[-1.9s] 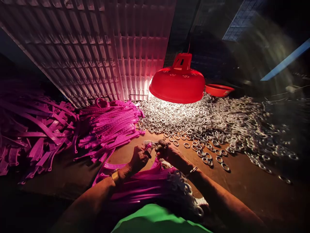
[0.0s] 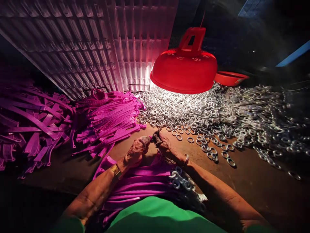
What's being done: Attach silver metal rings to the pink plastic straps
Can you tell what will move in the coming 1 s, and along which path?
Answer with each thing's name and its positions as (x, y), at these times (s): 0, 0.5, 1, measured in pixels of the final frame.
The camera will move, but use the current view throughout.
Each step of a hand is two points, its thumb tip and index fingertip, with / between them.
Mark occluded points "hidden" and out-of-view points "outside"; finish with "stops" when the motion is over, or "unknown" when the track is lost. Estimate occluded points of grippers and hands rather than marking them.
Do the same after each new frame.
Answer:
pink plastic strap: (145, 145) (152, 164) (161, 194)
left hand: (152, 138)/(147, 144) (158, 144)/(153, 151) (168, 198)/(164, 209)
right hand: (156, 141)/(156, 141) (156, 146)/(156, 149) (167, 202)/(165, 198)

